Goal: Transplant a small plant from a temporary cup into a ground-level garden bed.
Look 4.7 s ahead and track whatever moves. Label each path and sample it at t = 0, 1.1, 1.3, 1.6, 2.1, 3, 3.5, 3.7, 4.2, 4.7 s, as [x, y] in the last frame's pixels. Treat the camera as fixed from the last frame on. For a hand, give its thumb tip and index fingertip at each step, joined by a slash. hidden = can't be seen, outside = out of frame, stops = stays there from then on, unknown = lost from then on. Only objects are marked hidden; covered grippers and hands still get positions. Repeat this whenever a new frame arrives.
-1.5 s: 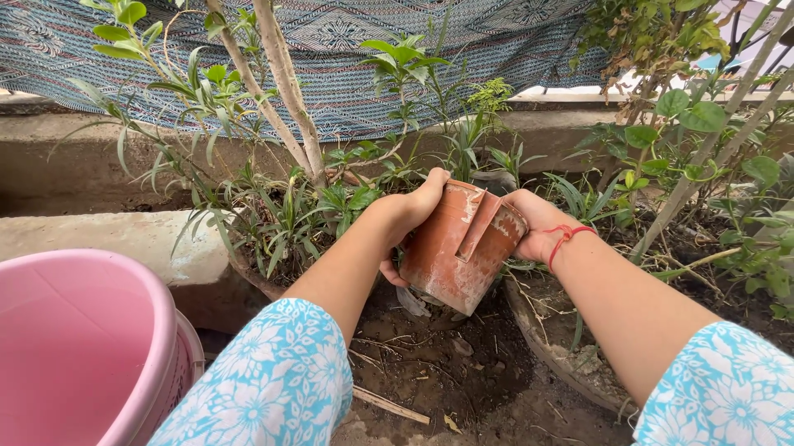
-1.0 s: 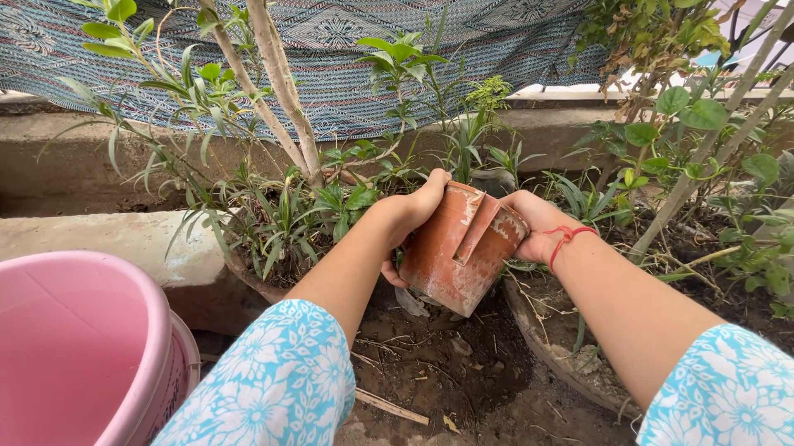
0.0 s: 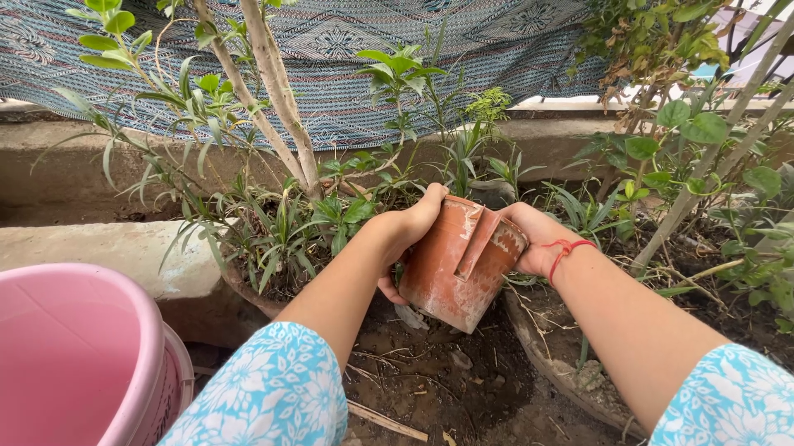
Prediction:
left hand: [445, 191]/[428, 242] [440, 188]/[431, 244] [440, 193]/[428, 241] [439, 189]/[429, 248] [442, 187]/[431, 242] [446, 183]/[441, 241] [462, 255]/[449, 264] [463, 248]/[446, 264] [463, 247]/[445, 247] [454, 243]/[420, 234]
right hand: [492, 217]/[479, 218] [491, 216]/[477, 219] [490, 218]/[478, 220] [490, 218]/[478, 220] [491, 216]/[477, 218] [484, 214]/[473, 215] [477, 219]/[459, 220] [479, 217]/[460, 218] [471, 217]/[458, 220] [461, 217]/[448, 220]

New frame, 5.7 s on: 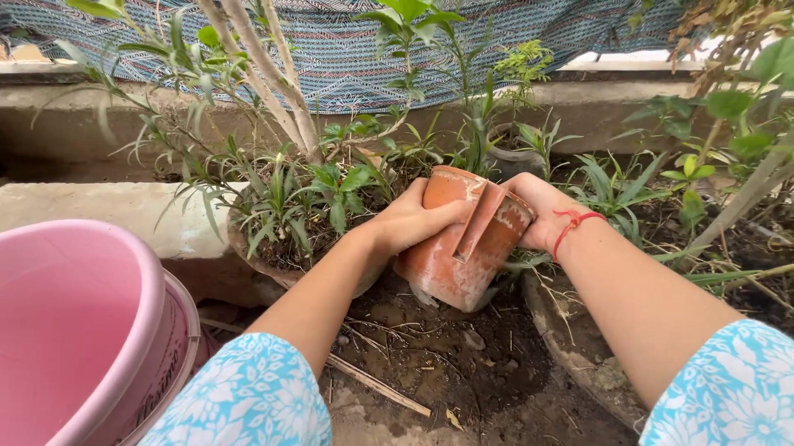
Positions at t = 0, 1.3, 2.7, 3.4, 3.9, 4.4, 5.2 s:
left hand: [470, 208]/[447, 188] [475, 199]/[450, 177] [471, 199]/[449, 182] [460, 198]/[450, 178] [460, 200]/[448, 177] [454, 205]/[443, 182] [456, 217]/[451, 194]
right hand: [494, 191]/[477, 192] [509, 185]/[490, 184] [502, 184]/[487, 186] [498, 188]/[483, 190] [499, 192]/[483, 190] [497, 198]/[483, 196] [491, 200]/[476, 202]

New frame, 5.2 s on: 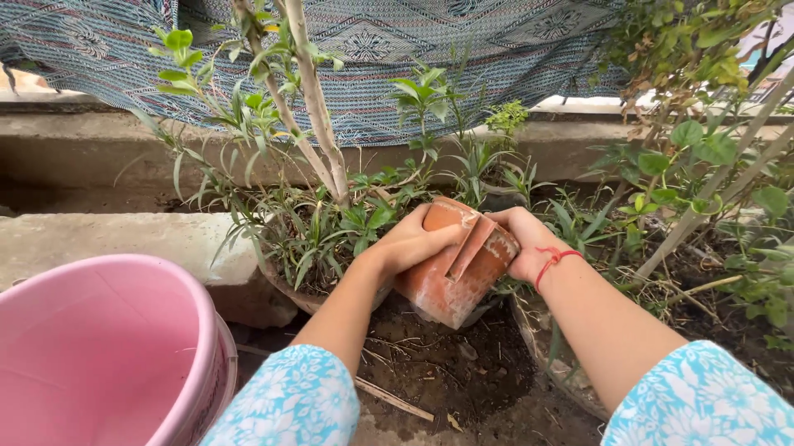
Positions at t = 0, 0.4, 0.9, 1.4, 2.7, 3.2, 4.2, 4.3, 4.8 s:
weathered orange plastic mug: [454, 261] [459, 269] [454, 268] [447, 267] [444, 275] [452, 275] [443, 260] [443, 257] [450, 257]
left hand: [461, 232]/[450, 210] [469, 243]/[454, 217] [462, 243]/[441, 217] [458, 241]/[437, 216] [453, 243]/[435, 221] [463, 240]/[442, 219] [457, 219]/[444, 206] [458, 220]/[446, 205] [465, 217]/[452, 204]
right hand: [486, 215]/[472, 217] [493, 221]/[480, 228] [482, 214]/[465, 225] [472, 214]/[456, 224] [475, 213]/[452, 228] [479, 206]/[455, 229] [477, 221]/[467, 218] [480, 222]/[468, 217] [476, 214]/[448, 208]

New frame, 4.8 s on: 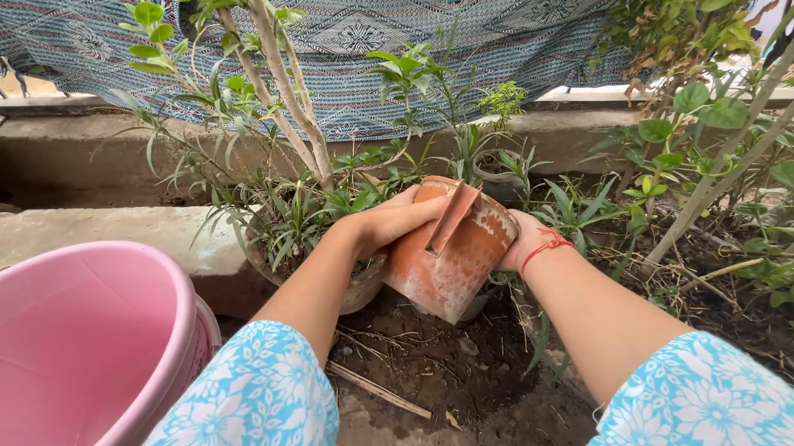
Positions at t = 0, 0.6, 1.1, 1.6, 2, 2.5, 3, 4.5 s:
right hand: [476, 206]/[448, 201] [481, 211]/[447, 202] [478, 209]/[452, 205] [479, 207]/[455, 203] [482, 207]/[465, 206] [482, 206]/[465, 205] [477, 211]/[455, 206] [481, 208]/[454, 203]

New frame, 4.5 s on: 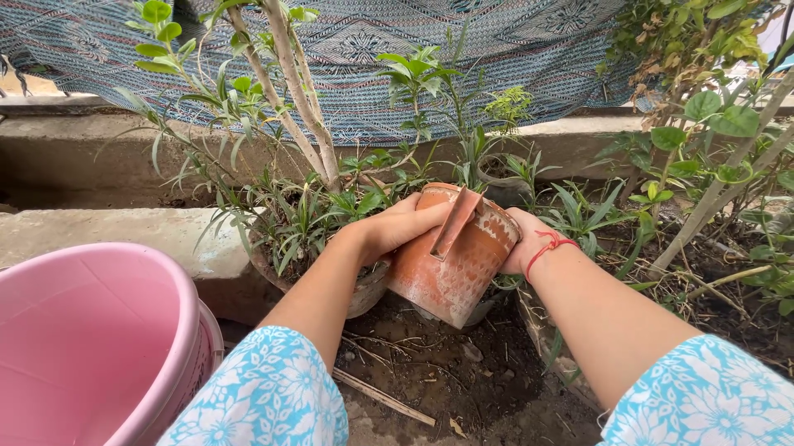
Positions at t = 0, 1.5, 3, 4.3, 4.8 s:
weathered orange plastic mug: [452, 254] [451, 249] [463, 238] [517, 223] [517, 220]
left hand: [461, 209]/[445, 200] [460, 208]/[442, 195] [477, 202]/[422, 196] [467, 252]/[461, 207] [438, 255]/[456, 226]
right hand: [487, 213]/[460, 207] [486, 202]/[467, 204] [516, 154]/[468, 186] [512, 217]/[529, 178] [496, 238]/[537, 154]

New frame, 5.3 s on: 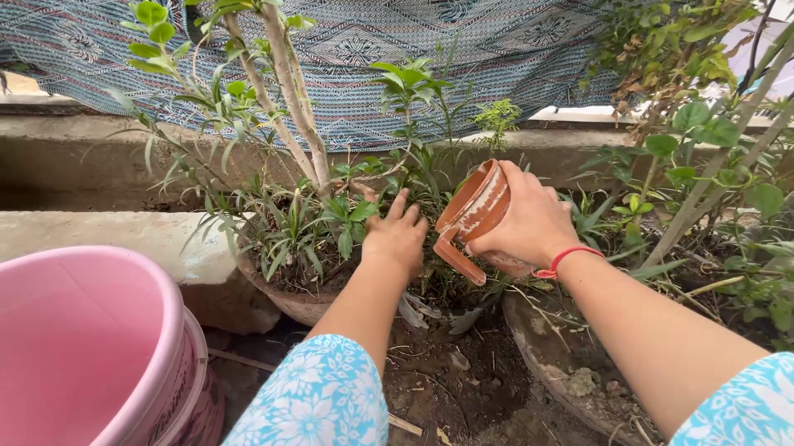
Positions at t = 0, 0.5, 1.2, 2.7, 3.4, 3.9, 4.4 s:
weathered orange plastic mug: [494, 219] [489, 220] [492, 226] [536, 208] [517, 191] [509, 199] [511, 205]
left hand: [411, 249]/[420, 221] [424, 257]/[422, 220] [421, 256]/[421, 219] [444, 240]/[467, 204] [429, 252]/[444, 210] [420, 258]/[434, 210] [425, 248]/[438, 196]
right hand: [473, 251]/[506, 160] [467, 253]/[498, 162] [469, 259]/[501, 168] [516, 240]/[541, 154] [495, 208]/[555, 141] [486, 220]/[538, 150] [490, 227]/[535, 155]

